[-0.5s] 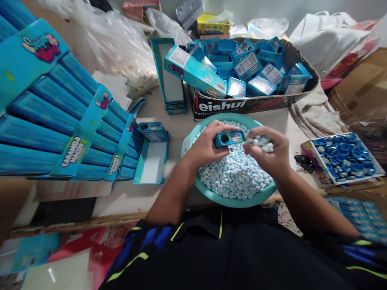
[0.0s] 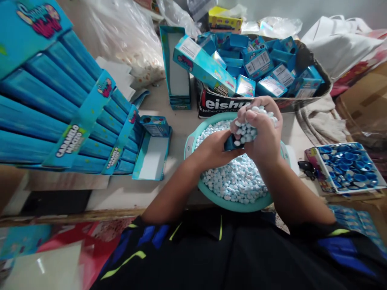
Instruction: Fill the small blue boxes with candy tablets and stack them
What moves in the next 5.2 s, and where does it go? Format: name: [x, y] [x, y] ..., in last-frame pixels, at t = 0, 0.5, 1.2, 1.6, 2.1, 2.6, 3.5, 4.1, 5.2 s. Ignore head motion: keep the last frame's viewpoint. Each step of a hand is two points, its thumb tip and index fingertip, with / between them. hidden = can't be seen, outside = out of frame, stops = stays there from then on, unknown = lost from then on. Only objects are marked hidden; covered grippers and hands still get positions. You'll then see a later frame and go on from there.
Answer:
small blue candy box: [232, 143] [231, 145] [231, 143] [231, 144] [232, 143] [234, 142] [230, 138] [231, 136] [224, 131]
handful of candy tablets: [251, 125] [247, 130] [251, 127] [250, 131] [245, 133] [244, 141] [246, 135] [249, 134] hidden
left hand: [244, 151]/[240, 142] [243, 153]/[243, 138] [244, 152]/[244, 136] [244, 153]/[244, 136] [241, 151]/[241, 135] [244, 152]/[247, 135] [241, 145]/[239, 129] [240, 144]/[240, 128] [233, 137]/[227, 119]
right hand: [244, 108]/[240, 109] [253, 115]/[259, 117] [261, 111]/[258, 120] [260, 113]/[256, 123] [256, 111]/[252, 127] [264, 114]/[256, 129] [263, 119]/[252, 132] [260, 124]/[239, 133] [237, 122]/[232, 127]

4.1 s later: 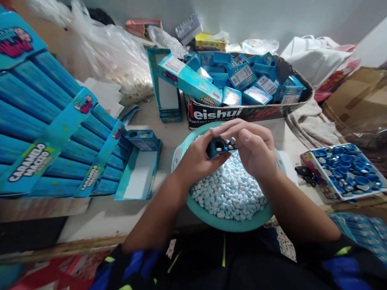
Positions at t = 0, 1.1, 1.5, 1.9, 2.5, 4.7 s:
small blue candy box: [219, 147] [211, 142] [208, 143] [206, 144] [208, 144] [221, 153]
left hand: [229, 154]/[227, 137] [220, 147]/[213, 129] [216, 143]/[212, 129] [217, 142]/[211, 140] [220, 145]/[216, 137] [186, 214]/[183, 211]
right hand: [239, 132]/[222, 143] [223, 131]/[219, 136] [218, 135]/[214, 138] [217, 137]/[213, 141] [220, 141]/[216, 139] [220, 145]/[215, 137]

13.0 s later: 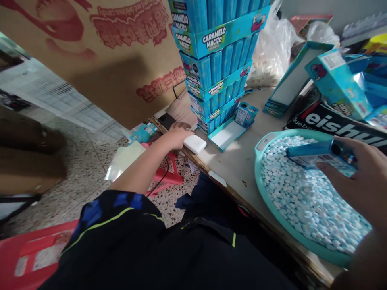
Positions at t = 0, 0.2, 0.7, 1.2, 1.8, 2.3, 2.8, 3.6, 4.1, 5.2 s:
small blue candy box: [320, 155] [320, 156] [319, 148] [318, 139] [385, 148] [344, 151] [341, 160] [347, 156] [350, 153] [351, 147]
white power bank: [195, 144] [194, 133] stops
handful of candy tablets: hidden hidden hidden hidden [311, 172] outside outside outside outside hidden
left hand: [183, 143]/[193, 137] [175, 119]/[181, 121] [364, 134]/outside [333, 152]/[327, 139] [379, 161]/outside [357, 166]/[369, 161] [346, 172]/[355, 160] [353, 171]/[367, 161] [358, 168]/[370, 159] [356, 159]/[367, 149]

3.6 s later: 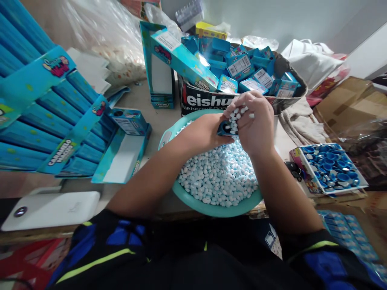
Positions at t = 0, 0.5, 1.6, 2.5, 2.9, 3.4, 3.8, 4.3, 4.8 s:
small blue candy box: [226, 129] [226, 126] [223, 122] [227, 121] [227, 120] [222, 127] [229, 123] [296, 144] [293, 149]
left hand: [232, 141]/[234, 129] [232, 138]/[234, 127] [228, 132]/[229, 120] [228, 131]/[225, 109] [226, 129]/[221, 103] [223, 138]/[219, 103] [227, 138]/[224, 118] [228, 164]/[219, 146] [225, 157]/[218, 148]
right hand: [245, 88]/[234, 107] [251, 92]/[243, 122] [232, 116]/[226, 121] [232, 108]/[228, 105] [219, 116]/[217, 115] [214, 118]/[214, 117] [222, 117]/[221, 108] [289, 136]/[295, 127] [315, 159]/[302, 156]

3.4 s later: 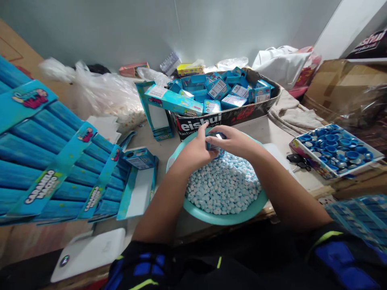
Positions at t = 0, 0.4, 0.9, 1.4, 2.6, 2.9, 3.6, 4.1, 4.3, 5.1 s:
small blue candy box: [215, 143] [219, 138] [286, 138] [286, 143] [286, 143] [286, 143] [286, 143] [285, 133] [267, 113] [208, 143]
handful of candy tablets: hidden hidden hidden hidden hidden hidden hidden hidden [234, 177] [226, 138]
left hand: [219, 152]/[208, 124] [222, 151]/[216, 134] [230, 173]/[219, 159] [226, 168]/[218, 161] [217, 158]/[216, 156] [220, 161]/[216, 152] [268, 139]/[271, 122] [279, 135]/[284, 124] [262, 121]/[259, 98] [212, 150]/[209, 138]
right hand: [206, 138]/[207, 136] [212, 135]/[210, 128] [278, 133]/[281, 123] [314, 146]/[302, 146] [271, 168]/[266, 159] [224, 184]/[226, 170] [232, 173]/[228, 174] [233, 172]/[227, 173] [227, 187]/[227, 174] [217, 124]/[227, 141]

